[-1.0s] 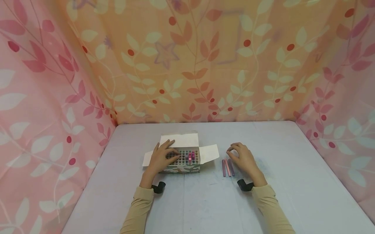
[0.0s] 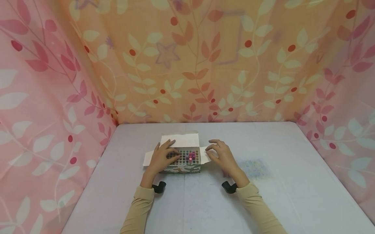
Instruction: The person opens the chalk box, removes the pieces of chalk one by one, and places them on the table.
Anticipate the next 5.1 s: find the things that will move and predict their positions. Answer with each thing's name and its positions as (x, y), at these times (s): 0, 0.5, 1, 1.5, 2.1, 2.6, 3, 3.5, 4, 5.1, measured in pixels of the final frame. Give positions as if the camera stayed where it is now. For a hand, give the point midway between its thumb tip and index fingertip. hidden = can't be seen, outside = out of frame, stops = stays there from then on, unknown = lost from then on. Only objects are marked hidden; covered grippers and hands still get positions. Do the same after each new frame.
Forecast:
purple chalk stick: hidden hidden hidden hidden (188, 155) (189, 154) (191, 152) (193, 152) (200, 150) (223, 147)
right hand: (206, 153) (195, 155) (187, 157) (186, 157) (185, 155) (186, 153) (189, 150) (194, 148) (203, 146) (226, 142)

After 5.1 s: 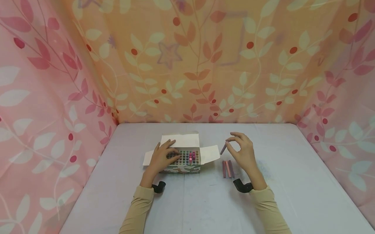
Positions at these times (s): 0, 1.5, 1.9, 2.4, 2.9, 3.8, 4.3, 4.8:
purple chalk stick: (224, 148) (238, 169) stops
right hand: (226, 143) (236, 160) (233, 161) (234, 160) (233, 160) (226, 154) (219, 148) (212, 147)

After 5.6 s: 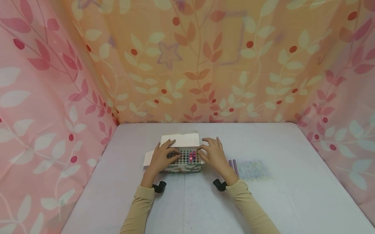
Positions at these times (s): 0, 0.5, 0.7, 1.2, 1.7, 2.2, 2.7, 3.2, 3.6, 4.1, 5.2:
reddish-pink chalk stick: hidden hidden hidden (191, 154) (191, 153) (192, 150) (196, 148) (204, 148) (213, 148) (220, 149) (237, 157)
right hand: (197, 152) (194, 153) (193, 153) (190, 154) (190, 153) (192, 144) (196, 141) (204, 140) (213, 140) (221, 142) (237, 149)

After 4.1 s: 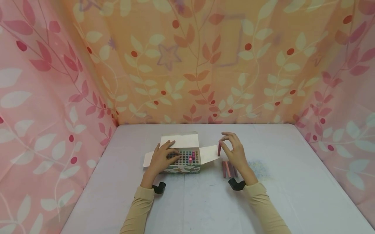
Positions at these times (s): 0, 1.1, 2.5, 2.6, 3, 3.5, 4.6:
reddish-pink chalk stick: (219, 150) (236, 157) (239, 168) stops
right hand: (220, 142) (236, 149) (237, 160) (238, 160) (238, 161) (237, 161) (229, 148)

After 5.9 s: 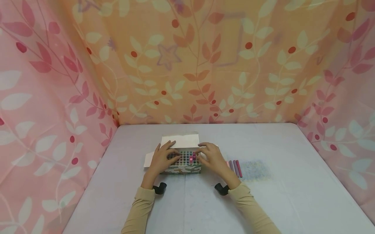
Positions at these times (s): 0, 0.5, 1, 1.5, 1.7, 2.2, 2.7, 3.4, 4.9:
magenta chalk stick: hidden (194, 157) (193, 157) (194, 157) (193, 157) (193, 157) (193, 156) (194, 154) (219, 150)
right hand: (196, 155) (192, 157) (191, 158) (191, 158) (190, 158) (191, 157) (190, 156) (195, 149) (222, 147)

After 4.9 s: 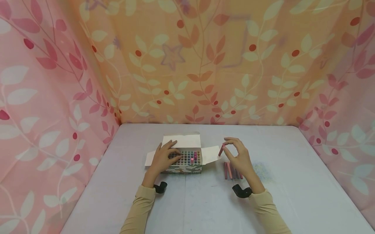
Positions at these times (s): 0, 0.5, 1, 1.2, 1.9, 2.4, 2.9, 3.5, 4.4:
magenta chalk stick: (221, 150) (233, 151) (242, 157) (244, 161) (244, 170) stops
right hand: (223, 147) (235, 147) (243, 151) (244, 154) (244, 161) (242, 163) (242, 162) (233, 153) (204, 153)

